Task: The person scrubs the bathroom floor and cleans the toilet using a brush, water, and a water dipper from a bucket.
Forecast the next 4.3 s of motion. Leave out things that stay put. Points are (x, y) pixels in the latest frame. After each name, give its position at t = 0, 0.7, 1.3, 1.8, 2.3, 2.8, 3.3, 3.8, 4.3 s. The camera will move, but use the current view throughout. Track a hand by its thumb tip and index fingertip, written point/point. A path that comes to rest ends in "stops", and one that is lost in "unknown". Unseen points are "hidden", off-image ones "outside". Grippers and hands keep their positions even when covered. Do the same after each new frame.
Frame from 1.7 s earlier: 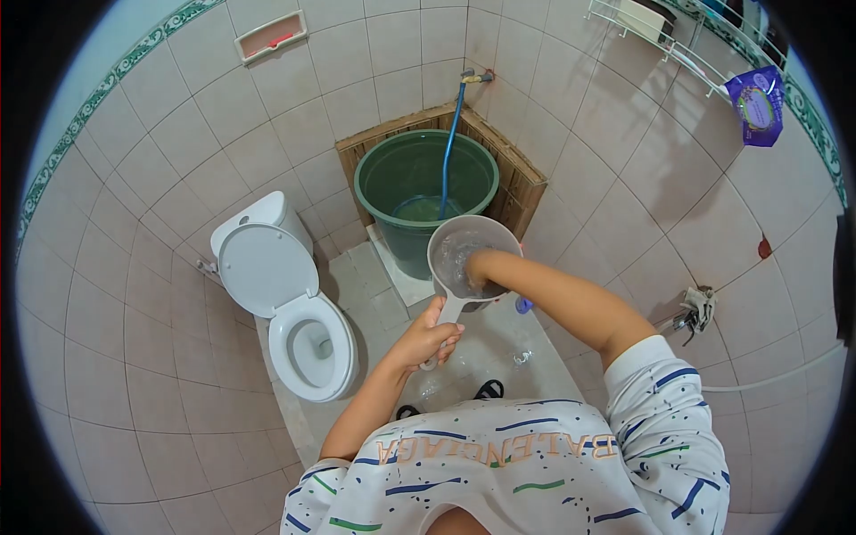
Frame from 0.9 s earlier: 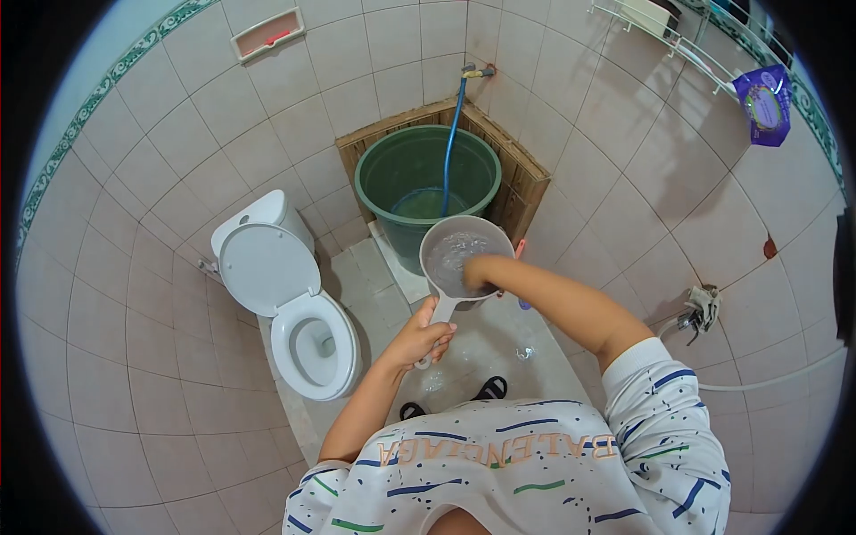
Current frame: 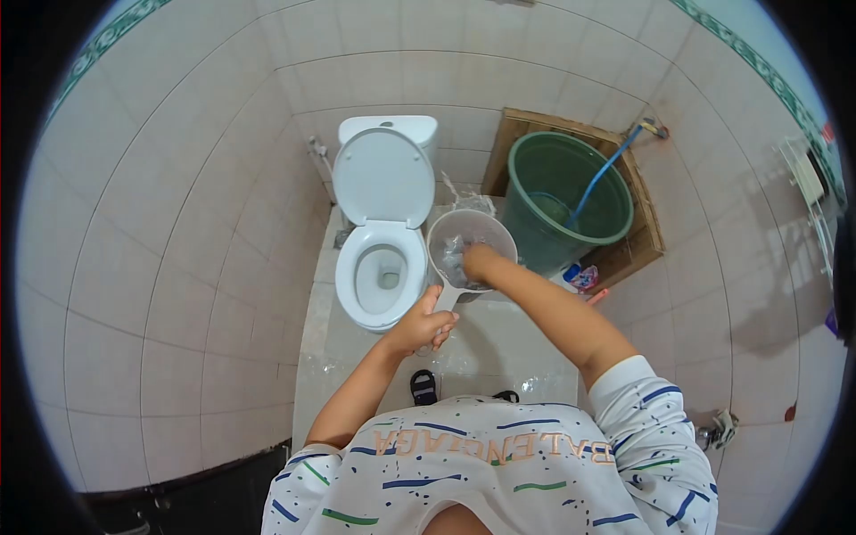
gray plastic water dipper: (469, 257) (331, 237) (304, 235) (290, 236) (311, 229) (298, 256) (358, 273) (497, 267) (529, 310)
left hand: (454, 319)/(449, 288) (339, 291)/(336, 275) (311, 282)/(303, 271) (297, 285)/(288, 271) (320, 282)/(315, 273) (306, 282)/(302, 283) (359, 300)/(353, 299) (504, 305)/(498, 302) (537, 333)/(532, 331)
right hand: (466, 272)/(469, 264) (356, 261)/(357, 258) (356, 222)/(356, 223) (314, 226)/(317, 230) (310, 262)/(312, 269) (384, 166)/(387, 152) (605, 426)/(600, 428) (589, 310)/(589, 310) (589, 301)/(590, 297)

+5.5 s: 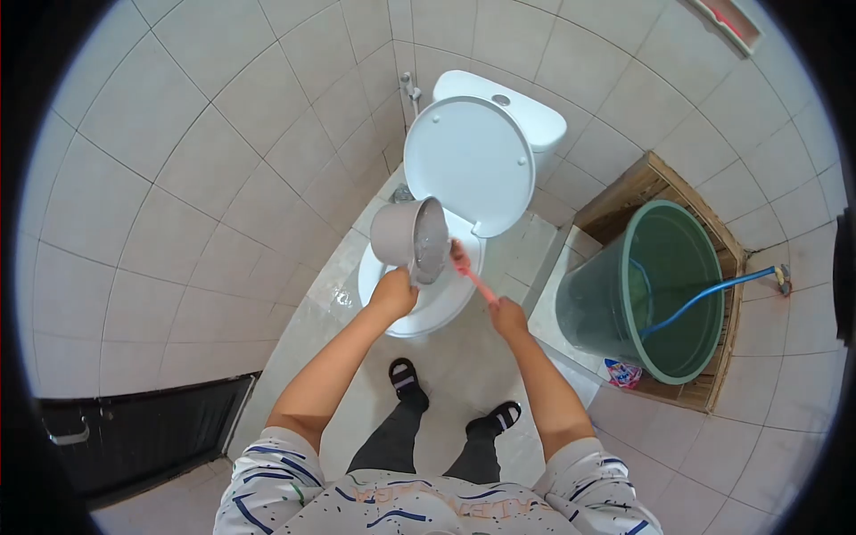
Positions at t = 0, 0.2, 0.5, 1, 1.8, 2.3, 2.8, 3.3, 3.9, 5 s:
gray plastic water dipper: (412, 239) (393, 198) (366, 187) (325, 245) (379, 285) (381, 294) (376, 308) (359, 311) (334, 322) (274, 352)
pink toilet brush: (476, 281) (459, 252) (454, 252) (463, 227) (488, 231) (478, 220) (465, 215) (474, 254) (454, 312) (393, 304)
left hand: (416, 287)/(405, 281) (397, 245)/(389, 237) (365, 222)/(362, 225) (325, 281)/(321, 285) (396, 323)/(394, 328) (405, 335)/(402, 338) (402, 348)/(403, 349) (384, 349)/(386, 348) (359, 356)/(358, 365) (293, 386)/(295, 392)
right hand: (489, 303)/(494, 304) (469, 265)/(477, 271) (466, 278)/(476, 287) (487, 250)/(499, 254) (515, 246)/(527, 251) (511, 230)/(524, 231) (493, 230)/(504, 227) (504, 264)/(517, 261) (489, 315)/(502, 311) (406, 310)/(419, 321)

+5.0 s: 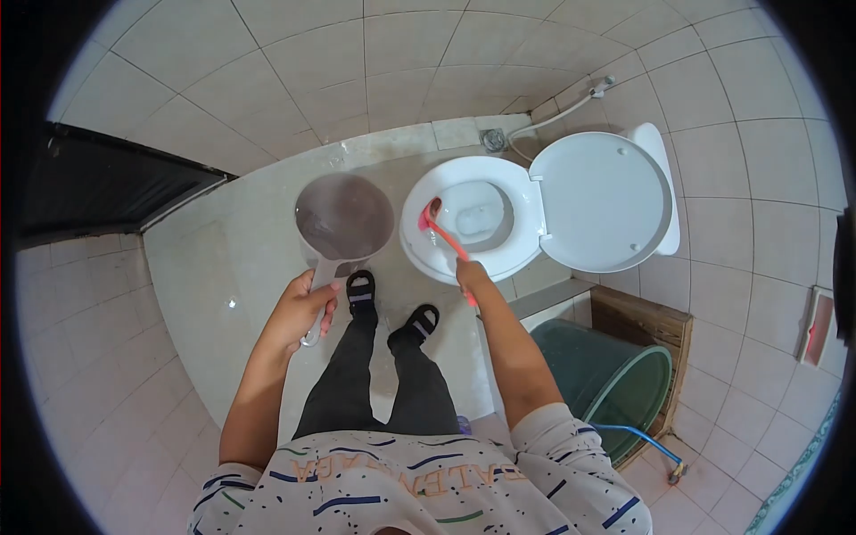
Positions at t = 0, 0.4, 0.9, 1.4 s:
gray plastic water dipper: (342, 225) (336, 215) (353, 212) (464, 258)
pink toilet brush: (449, 242) (469, 270) (449, 271) (510, 282)
left hand: (340, 284)/(333, 290) (331, 275)/(321, 279) (350, 274)/(344, 275) (458, 296)/(459, 304)
right hand: (458, 259)/(458, 276) (484, 296)/(491, 306) (452, 314)/(451, 327) (493, 303)/(477, 311)

